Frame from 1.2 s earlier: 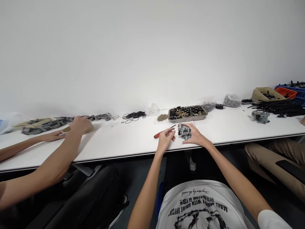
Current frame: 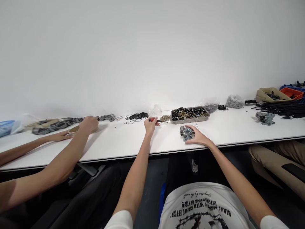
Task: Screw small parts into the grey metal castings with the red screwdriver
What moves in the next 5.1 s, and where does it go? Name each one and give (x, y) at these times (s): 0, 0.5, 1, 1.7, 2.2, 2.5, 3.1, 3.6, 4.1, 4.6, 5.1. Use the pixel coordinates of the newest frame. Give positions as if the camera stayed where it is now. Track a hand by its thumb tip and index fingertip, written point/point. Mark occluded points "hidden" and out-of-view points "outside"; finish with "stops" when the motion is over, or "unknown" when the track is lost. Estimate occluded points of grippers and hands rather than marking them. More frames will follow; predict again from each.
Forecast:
red-handled screwdriver: (156, 121) (156, 120) (158, 121) (166, 120) (171, 118) (172, 117) (174, 115) (170, 111) (165, 118) (174, 121) (178, 122)
left hand: (157, 117)/(155, 118) (157, 116)/(155, 118) (159, 116)/(157, 118) (167, 115)/(165, 118) (174, 110)/(171, 114) (174, 111)/(171, 114) (178, 109)/(173, 112) (172, 105)/(167, 107) (167, 112)/(161, 114) (179, 117)/(173, 119) (184, 120)/(178, 119)
right hand: (184, 142)/(184, 125) (192, 123)/(189, 124) (191, 124)/(190, 124) (185, 124)/(185, 123) (185, 123)/(186, 121) (185, 122)/(186, 121) (186, 124)/(187, 123) (187, 133)/(180, 123) (182, 142)/(178, 134) stops

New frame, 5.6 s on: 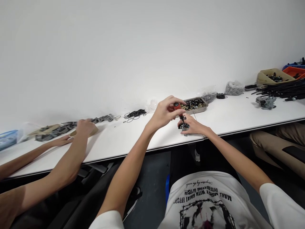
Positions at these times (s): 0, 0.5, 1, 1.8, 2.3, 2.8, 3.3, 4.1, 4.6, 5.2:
red-handled screwdriver: (180, 113) (183, 111) (182, 105) (182, 105) (182, 105) (185, 105) (185, 104) (170, 100) (166, 123) (170, 121)
grey metal casting: (184, 125) (184, 126) (184, 125) (185, 126) (185, 126) (185, 126) (185, 126) (185, 126) (194, 123) (246, 102)
left hand: (184, 110)/(184, 104) (182, 102)/(180, 97) (185, 98)/(183, 93) (185, 99)/(184, 92) (185, 99)/(184, 89) (189, 101)/(186, 90) (189, 99)/(186, 88) (171, 96)/(167, 91) (164, 117)/(161, 118) (165, 117)/(163, 116)
right hand: (181, 132)/(178, 127) (181, 132)/(178, 126) (184, 130)/(178, 121) (175, 95)/(179, 93) (177, 97)/(178, 94) (178, 94)/(184, 94) (177, 94)/(182, 93) (179, 116)/(180, 113) (196, 124)/(194, 122) (251, 102)/(245, 101)

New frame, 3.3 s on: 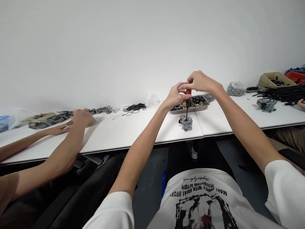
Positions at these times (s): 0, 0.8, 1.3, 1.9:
red-handled screwdriver: (188, 101) (172, 96) (166, 119) (170, 118)
grey metal casting: (186, 123) (186, 123) (196, 120) (247, 104)
left hand: (192, 96)/(190, 85) (174, 91)/(171, 86) (164, 113)/(161, 113) (165, 113)/(164, 112)
right hand: (181, 89)/(185, 89) (180, 113)/(181, 110) (197, 122)/(194, 119) (251, 104)/(246, 103)

